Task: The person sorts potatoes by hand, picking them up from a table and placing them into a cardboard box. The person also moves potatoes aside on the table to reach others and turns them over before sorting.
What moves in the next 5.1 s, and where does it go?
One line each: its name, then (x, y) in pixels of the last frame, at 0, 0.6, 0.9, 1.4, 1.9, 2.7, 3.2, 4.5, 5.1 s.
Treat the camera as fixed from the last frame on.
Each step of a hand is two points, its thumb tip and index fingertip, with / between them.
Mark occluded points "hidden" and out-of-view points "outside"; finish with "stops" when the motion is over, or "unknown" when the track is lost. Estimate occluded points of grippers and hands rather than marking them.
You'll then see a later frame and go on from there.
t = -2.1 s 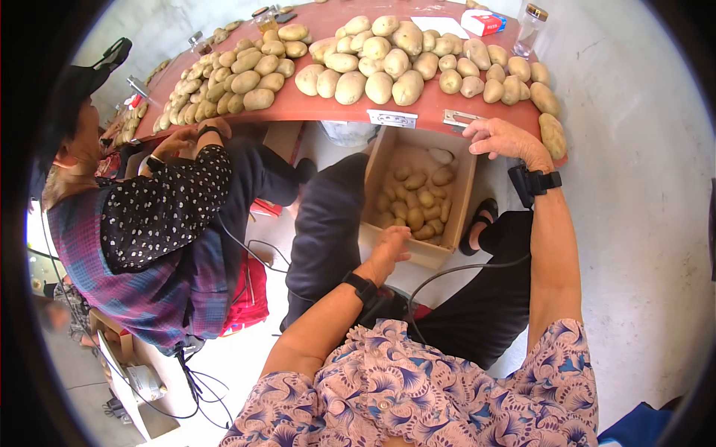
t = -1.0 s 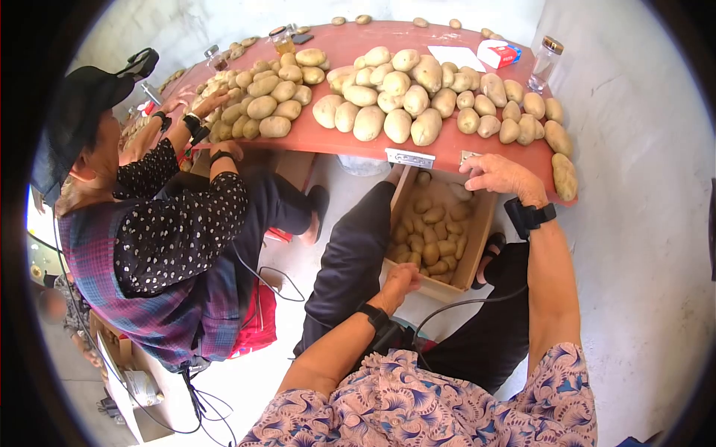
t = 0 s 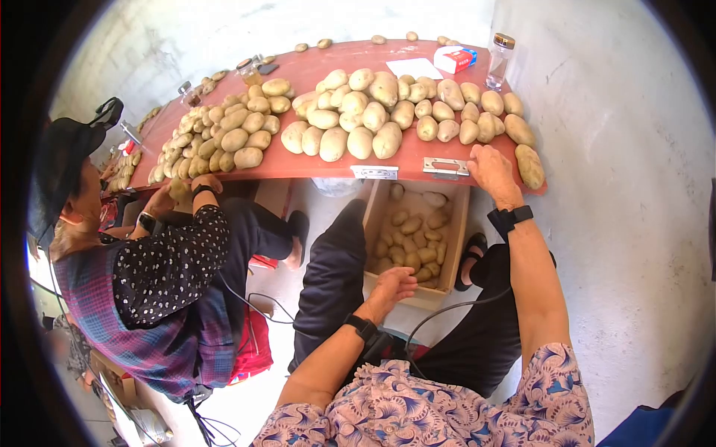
left hand: (407, 271)/(412, 269) (411, 271)/(417, 271) (407, 266)/(413, 266) (407, 274)/(409, 272) (420, 276)/(418, 272) (376, 125)/(365, 104) (393, 123)/(385, 104) (401, 179)/(395, 157) (400, 154)/(406, 134)
right hand: (471, 163)/(476, 157) (480, 160)/(488, 146) (476, 162)/(485, 146) (477, 164)/(486, 147) (478, 164)/(487, 148) (492, 154)/(492, 150) stops

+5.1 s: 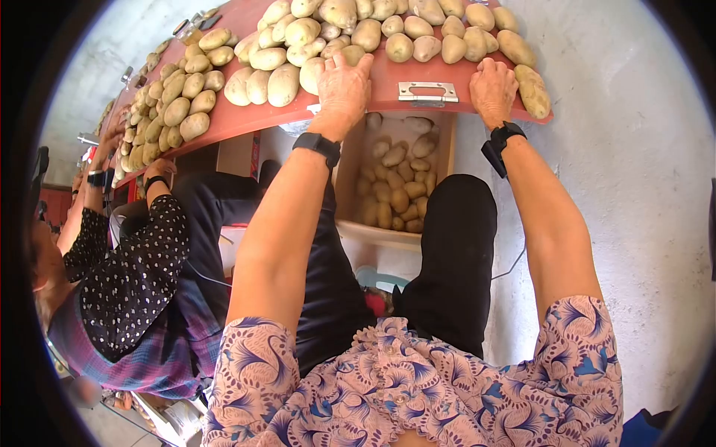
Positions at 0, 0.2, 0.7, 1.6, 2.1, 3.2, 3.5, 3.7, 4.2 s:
large oblong potato: (351, 59) (353, 58) (410, 163) hidden hidden hidden hidden hidden hidden
roundish pale potato: (307, 4) (307, 4) (307, 4) (307, 4) (307, 4) (329, 31) (391, 155) hidden hidden
left hand: (365, 80)/(369, 56) (360, 71)/(371, 54) (413, 192)/(424, 163) (375, 151)/(372, 144) (304, 29)/outside (336, 37)/(320, 13) (391, 159)/(380, 138) (375, 156)/(372, 145) (305, 43)/(281, 16)

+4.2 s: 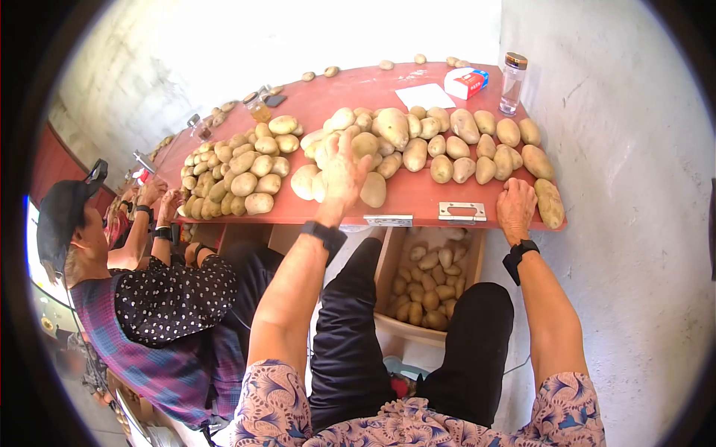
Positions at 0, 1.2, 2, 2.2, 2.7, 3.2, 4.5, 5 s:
plump yellow potato: (364, 144) (413, 264) hidden hidden hidden hidden hidden hidden
left hand: (369, 157)/(354, 129) (416, 269)/(412, 251) (424, 299)/(426, 293) (417, 284)/(419, 278) (360, 200)/(358, 191) (367, 162)/(361, 141) (431, 310)/(430, 297) (424, 285)/(422, 271)

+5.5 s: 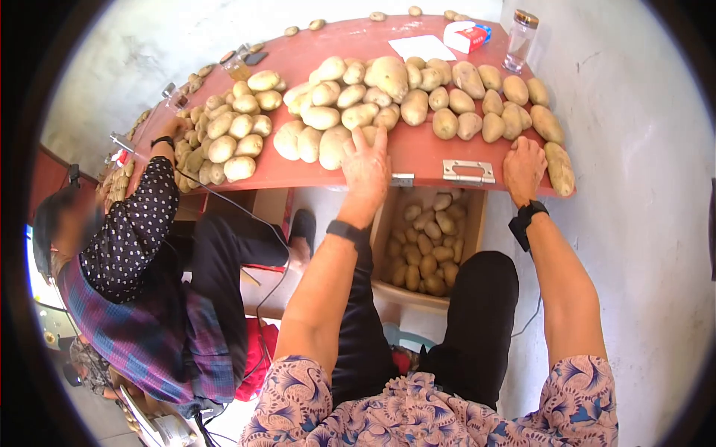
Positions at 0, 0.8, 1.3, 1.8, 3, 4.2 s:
smooth oval potato: (368, 140) (410, 261) hidden hidden hidden hidden
long pale potato: (333, 148) (333, 148) (333, 148) (335, 146) (378, 221) hidden
left hand: (389, 158)/(381, 127) (416, 262)/(409, 245) (405, 234)/(399, 218) (350, 166)/(326, 147) (366, 224)/(374, 220) (377, 139)/(358, 114)

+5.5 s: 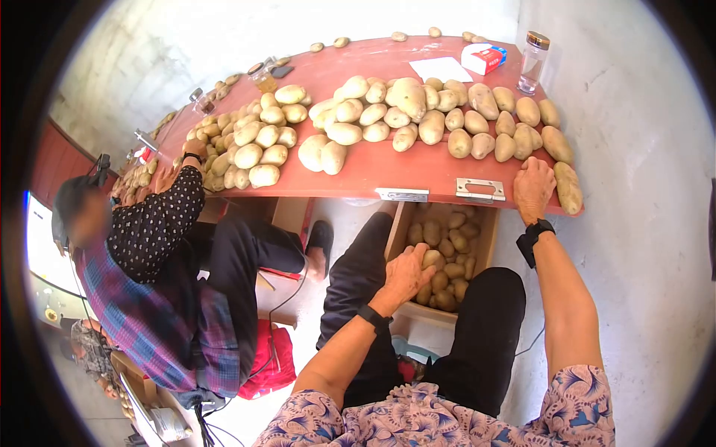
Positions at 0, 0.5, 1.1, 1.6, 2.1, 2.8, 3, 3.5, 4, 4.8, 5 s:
oblong yellow potato: (343, 133) (343, 133) (347, 132) (353, 134) (431, 257) hidden hidden hidden hidden hidden hidden
small oblong potato: (333, 158) (333, 158) (333, 158) (333, 158) (333, 158) (333, 155) (335, 152) (360, 170) (428, 265) hidden hidden
left hand: (434, 268)/(427, 248) (384, 206)/(379, 192) (355, 150)/(349, 118) (356, 149)/(359, 125) (433, 270)/(435, 251) (350, 184)/(333, 157) (346, 169)/(334, 142) (364, 188)/(363, 157) (426, 273)/(429, 246) (332, 155)/(315, 130) (327, 162)/(321, 134)

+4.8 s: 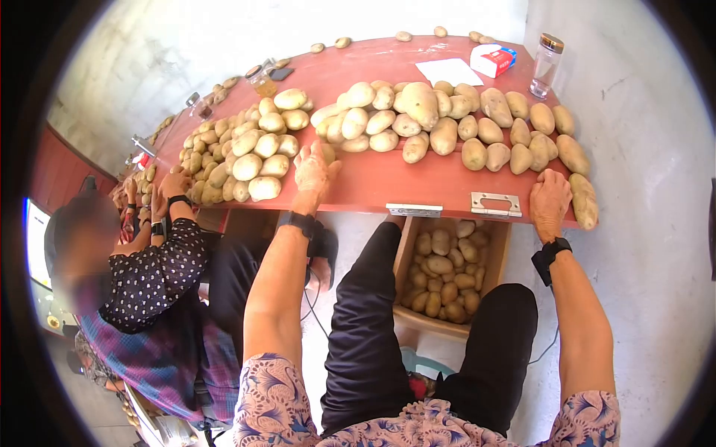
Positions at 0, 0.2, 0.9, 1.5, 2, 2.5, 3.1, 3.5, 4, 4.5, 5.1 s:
knobbly pale potato: (322, 155) (322, 156) (409, 268) (446, 291) (446, 291) (446, 291) hidden hidden hidden hidden hidden
slender tan potato: (415, 148) (415, 148) (415, 148) (415, 148) (415, 148) (417, 144) (441, 269) hidden hidden hidden hidden
left hand: (337, 166)/(318, 140) (332, 174)/(325, 143) (411, 283)/(408, 249) (428, 279)/(427, 264) (430, 196)/(425, 176) (426, 177)/(432, 150) (436, 262)/(437, 249) (440, 289)/(440, 277) (431, 328)/(430, 310) (339, 177)/(365, 157) (367, 138)/(376, 135)

